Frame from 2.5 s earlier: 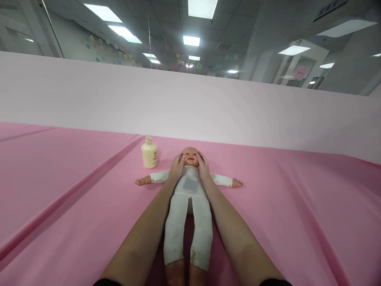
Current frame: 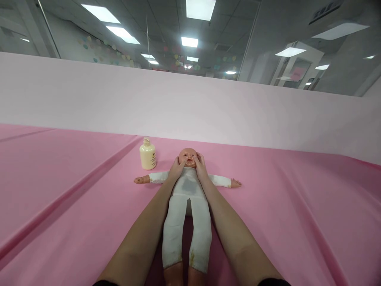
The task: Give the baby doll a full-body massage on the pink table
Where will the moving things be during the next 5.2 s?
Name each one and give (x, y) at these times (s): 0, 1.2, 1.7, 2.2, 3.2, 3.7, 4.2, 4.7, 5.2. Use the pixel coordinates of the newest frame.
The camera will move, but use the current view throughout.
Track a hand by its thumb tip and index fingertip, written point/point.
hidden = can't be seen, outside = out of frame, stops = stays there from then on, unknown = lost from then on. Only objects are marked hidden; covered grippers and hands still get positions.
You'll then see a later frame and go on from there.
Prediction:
right hand: (196, 157)/(197, 153) (197, 157)/(198, 153) (199, 156)/(198, 153) (199, 156)/(198, 153) (193, 159)/(198, 152) (193, 159)/(198, 151) (197, 157)/(197, 151) (196, 165)/(198, 151) (197, 166)/(198, 152)

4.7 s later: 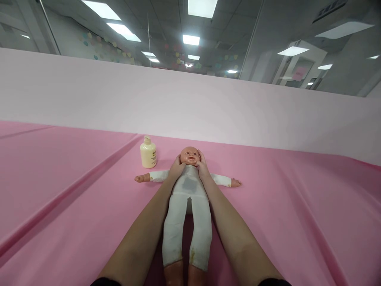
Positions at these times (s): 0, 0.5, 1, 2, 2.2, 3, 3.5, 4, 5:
left hand: (185, 164)/(184, 155) (184, 163)/(184, 155) (183, 157)/(184, 156) (182, 162)/(183, 154) (181, 161)/(183, 155) (194, 164)/(186, 155) (192, 165)/(186, 156) (187, 162)/(184, 155) (184, 156)/(184, 155)
right hand: (197, 163)/(199, 150) (197, 165)/(199, 150) (199, 162)/(199, 152) (199, 165)/(199, 151) (199, 163)/(199, 152) (199, 157)/(199, 151) (200, 159)/(199, 151) (197, 165)/(199, 151) (200, 155)/(199, 152)

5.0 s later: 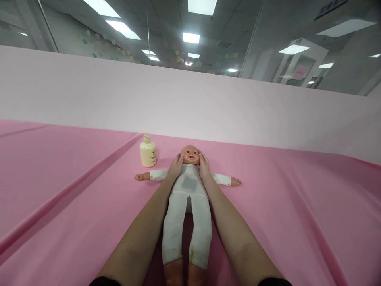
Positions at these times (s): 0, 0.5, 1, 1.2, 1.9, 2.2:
left hand: (184, 155)/(184, 154) (191, 163)/(188, 155) (182, 160)/(183, 153) (183, 156)/(184, 153) (185, 163)/(185, 151) (185, 163)/(185, 150)
right hand: (200, 154)/(199, 151) (197, 159)/(199, 150) (200, 158)/(199, 151) (200, 154)/(199, 151) (199, 156)/(199, 150) (193, 157)/(194, 148)

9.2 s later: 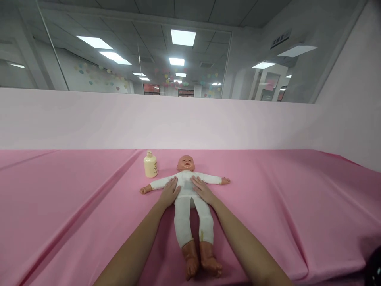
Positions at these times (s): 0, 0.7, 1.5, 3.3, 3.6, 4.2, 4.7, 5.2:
left hand: (180, 187)/(178, 179) (185, 189)/(186, 177) (171, 182)/(167, 176) (157, 174)/(162, 172) (164, 175)/(164, 173) unknown
right hand: (193, 187)/(191, 179) (196, 185)/(196, 174) (205, 181)/(209, 175) (215, 174)/(212, 173) (218, 172)/(212, 172) (214, 176)/(221, 170) (208, 175)/(214, 168) (203, 182)/(199, 174)

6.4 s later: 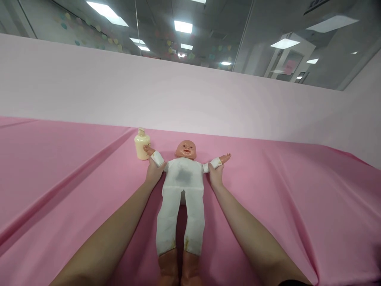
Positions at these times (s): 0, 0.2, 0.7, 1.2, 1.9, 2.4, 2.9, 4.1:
left hand: (167, 163)/(155, 155) (165, 162)/(154, 154) (165, 162)/(160, 150) (167, 165)/(169, 155) (168, 165)/(166, 151) (167, 168)/(171, 157) (168, 163)/(160, 152) (163, 159)/(155, 153)
right hand: (211, 164)/(219, 161) (211, 165)/(224, 158) (207, 169)/(203, 160) (206, 167)/(206, 160) (205, 167)/(203, 160) (203, 166)/(203, 159) (205, 164)/(212, 158) (217, 160)/(226, 156)

